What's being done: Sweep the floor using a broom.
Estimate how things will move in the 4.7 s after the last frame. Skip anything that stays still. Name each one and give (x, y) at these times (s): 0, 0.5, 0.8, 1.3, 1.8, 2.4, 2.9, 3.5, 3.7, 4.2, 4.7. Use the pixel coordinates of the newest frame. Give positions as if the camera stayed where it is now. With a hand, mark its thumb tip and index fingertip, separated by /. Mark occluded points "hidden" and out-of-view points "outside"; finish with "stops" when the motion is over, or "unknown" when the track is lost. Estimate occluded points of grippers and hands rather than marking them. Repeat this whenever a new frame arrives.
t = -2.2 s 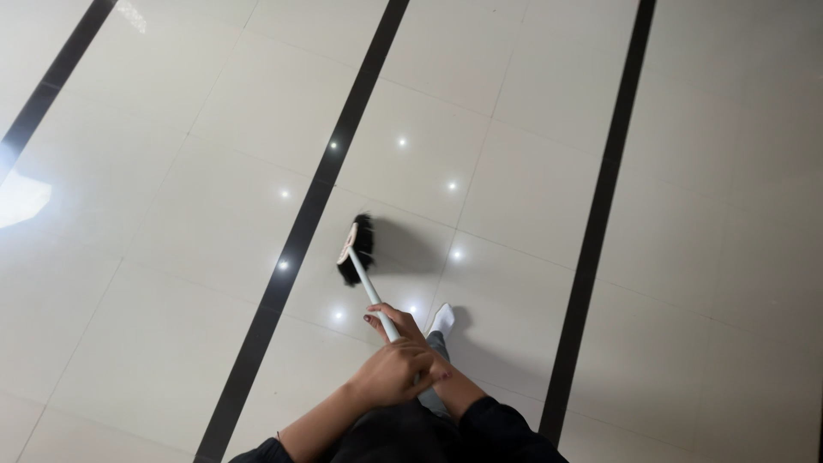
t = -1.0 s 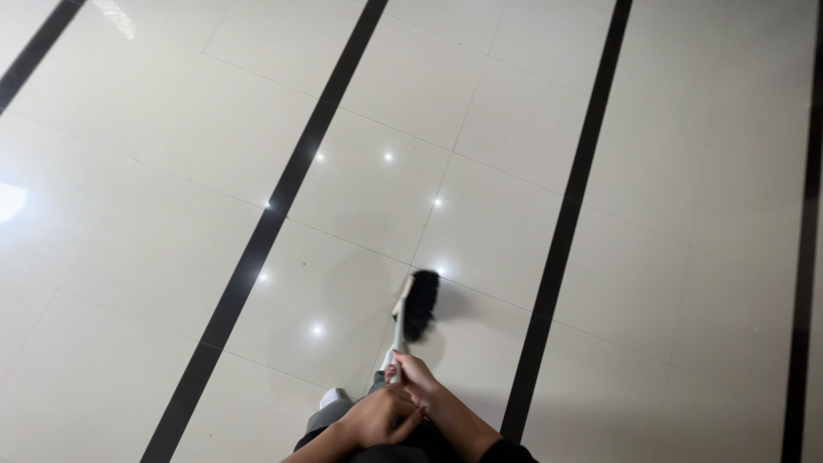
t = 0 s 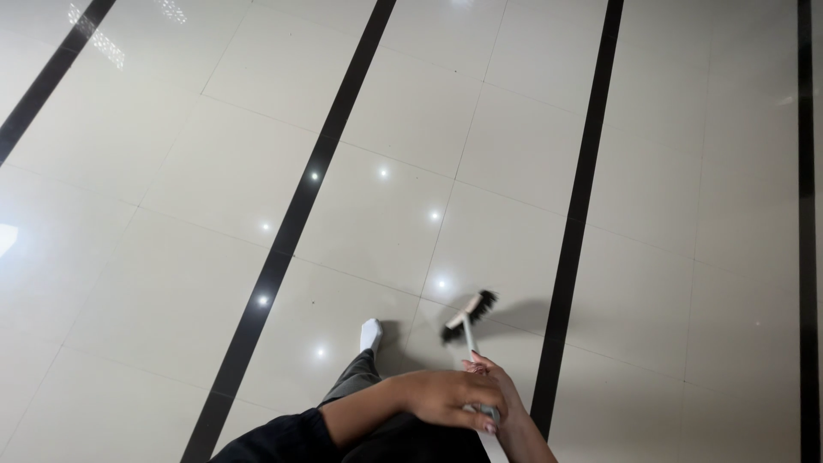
broom with black bristles and pale handle: (468, 332) (420, 288) (343, 239) (389, 235) (483, 264) (388, 184) (482, 166) (512, 204) (463, 172) (346, 103) (447, 130)
left hand: (489, 429)/(500, 419) (417, 366)/(429, 360) (390, 350)/(394, 341) (421, 335)/(431, 332) (480, 299)/(484, 301) (433, 259)/(427, 258) (547, 210)/(540, 220) (542, 251)/(535, 253) (503, 241)/(495, 240) (435, 150)/(431, 159) (416, 120)/(412, 132)
right hand: (474, 355)/(459, 361) (418, 319)/(419, 331) (363, 294)/(370, 304) (405, 278)/(399, 286) (477, 285)/(477, 297) (390, 243)/(393, 246) (488, 213)/(471, 220) (505, 242)/(511, 250) (465, 224)/(464, 228) (382, 167)/(370, 172) (427, 171)/(428, 174)

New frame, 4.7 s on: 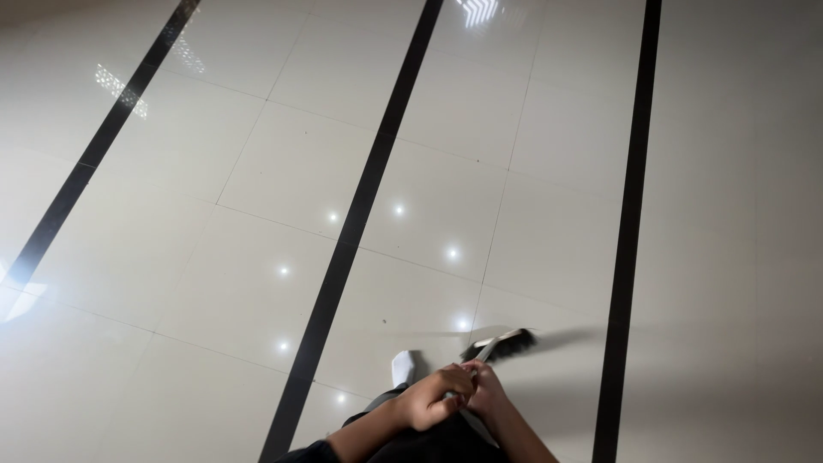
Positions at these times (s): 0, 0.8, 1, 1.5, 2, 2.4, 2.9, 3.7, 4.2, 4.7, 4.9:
broom with black bristles and pale handle: (489, 350) (369, 277) (415, 292) (466, 309) (389, 245) (520, 239) (604, 271) (486, 173) (573, 182) (451, 140) (430, 130)
left hand: (458, 407)/(453, 408) (446, 406)/(423, 401) (470, 431)/(471, 420) (469, 371)/(476, 369) (470, 346)/(465, 341) (606, 338)/(601, 337) (642, 308)/(635, 313) (599, 219)/(584, 215) (574, 173)/(555, 194) (489, 144)/(480, 166) (480, 124)/(467, 152)
right hand: (463, 362)/(464, 367) (398, 331)/(394, 338) (432, 345)/(431, 351) (458, 337)/(462, 343) (409, 302)/(411, 303) (529, 290)/(525, 302) (588, 301)/(591, 309) (519, 229)/(517, 218) (539, 212)/(535, 214) (436, 191)/(441, 193) (420, 181)/(423, 185)

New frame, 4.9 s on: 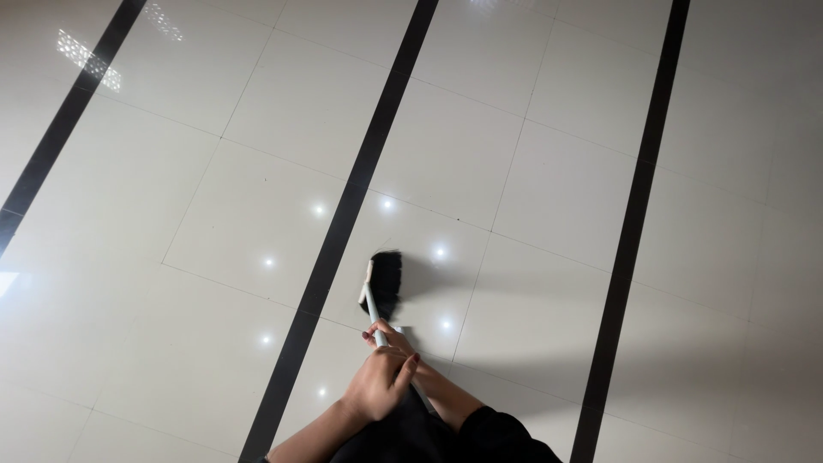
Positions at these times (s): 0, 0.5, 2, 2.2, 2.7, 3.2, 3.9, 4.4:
broom with black bristles and pale handle: (372, 300) (426, 275) (547, 200) (620, 236) (603, 250) (498, 180) (575, 145) (538, 131)
left hand: (418, 358)/(400, 387) (532, 445)/(506, 431) (657, 295)/(619, 290) (675, 301)/(641, 303) (597, 289)/(585, 299) (543, 223)/(537, 235) (624, 166)/(601, 176) (537, 153)/(520, 166)
right hand: (364, 337)/(370, 337) (431, 331)/(434, 333) (512, 257)/(521, 238) (591, 275)/(584, 264) (559, 275)/(561, 277) (474, 220)/(481, 229) (549, 184)/(554, 177) (495, 166)/(501, 167)

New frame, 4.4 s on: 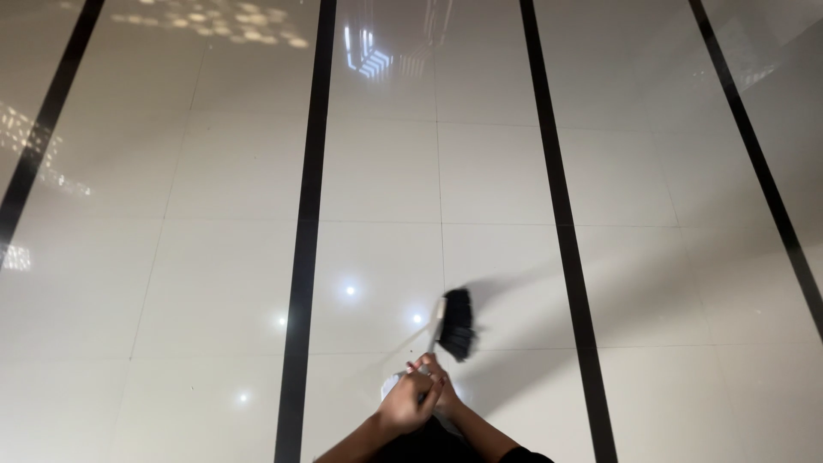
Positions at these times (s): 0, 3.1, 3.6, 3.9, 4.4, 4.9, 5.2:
broom with black bristles and pale handle: (438, 331) (437, 215) (345, 176) (412, 202) (437, 181) (371, 115) (469, 115)
left hand: (441, 384)/(429, 401) (458, 248)/(455, 250) (429, 198)/(417, 212) unknown
right hand: (412, 368)/(418, 363) (430, 241)/(434, 241) (378, 207)/(371, 196) (418, 226)/(421, 231) (414, 232)/(416, 225) (384, 172)/(389, 153) (455, 170)/(463, 171)

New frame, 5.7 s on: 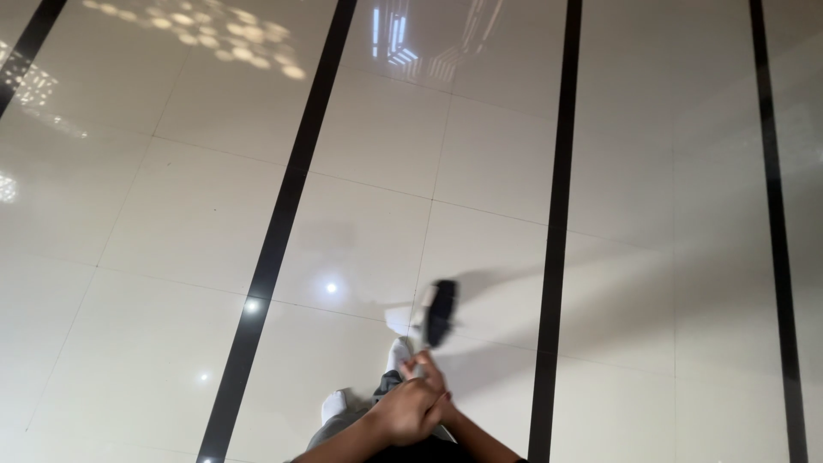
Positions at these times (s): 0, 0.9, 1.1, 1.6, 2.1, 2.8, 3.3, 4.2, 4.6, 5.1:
broom with black bristles and pale handle: (426, 324) (459, 298) (480, 274) (343, 209) (297, 156) (563, 209) (478, 171) (506, 159) (384, 83) (409, 59)
left hand: (440, 402)/(429, 415) (496, 386)/(471, 401) (466, 335)/(446, 354) (361, 259)/(352, 275) (391, 249)/(373, 250) (560, 252)/(536, 260) (530, 221)/(514, 235) (484, 168)/(473, 181) (423, 119)/(410, 134) (461, 67)/(469, 88)
right hand: (403, 364)/(410, 367) (453, 342)/(447, 329) (448, 316)/(446, 312) (332, 252)/(342, 259) (326, 224)/(327, 217) (528, 242)/(535, 248) (468, 212)/(471, 217) (463, 188)/(468, 188) (372, 133)/(379, 138) (413, 119)/(418, 116)

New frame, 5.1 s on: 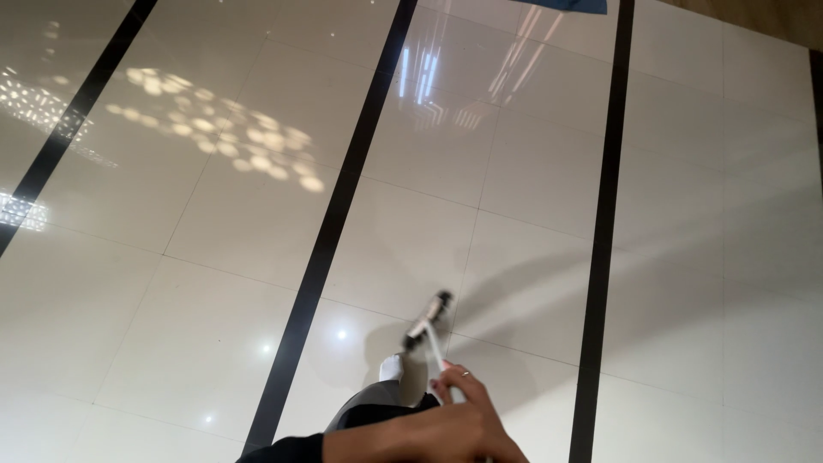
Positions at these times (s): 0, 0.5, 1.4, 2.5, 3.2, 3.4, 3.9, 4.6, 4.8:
broom with black bristles and pale handle: (432, 337) (435, 324) (541, 296) (542, 217) (554, 210) (512, 171) (454, 104) (583, 143) (556, 127)
left hand: (500, 457)/(508, 455) (432, 377)/(416, 396) (621, 369)/(583, 374) (659, 316)/(638, 310) (552, 238)/(537, 248) (526, 206)/(509, 220) (563, 161)/(541, 175) (563, 149)/(550, 164) (548, 139)/(535, 154)
right hand: (434, 390)/(440, 385) (401, 356)/(407, 357) (522, 314)/(513, 304) (545, 267)/(544, 268) (517, 249)/(522, 241) (478, 216)/(485, 217) (470, 165)/(472, 167) (533, 187)/(540, 176) (513, 174)/(518, 166)

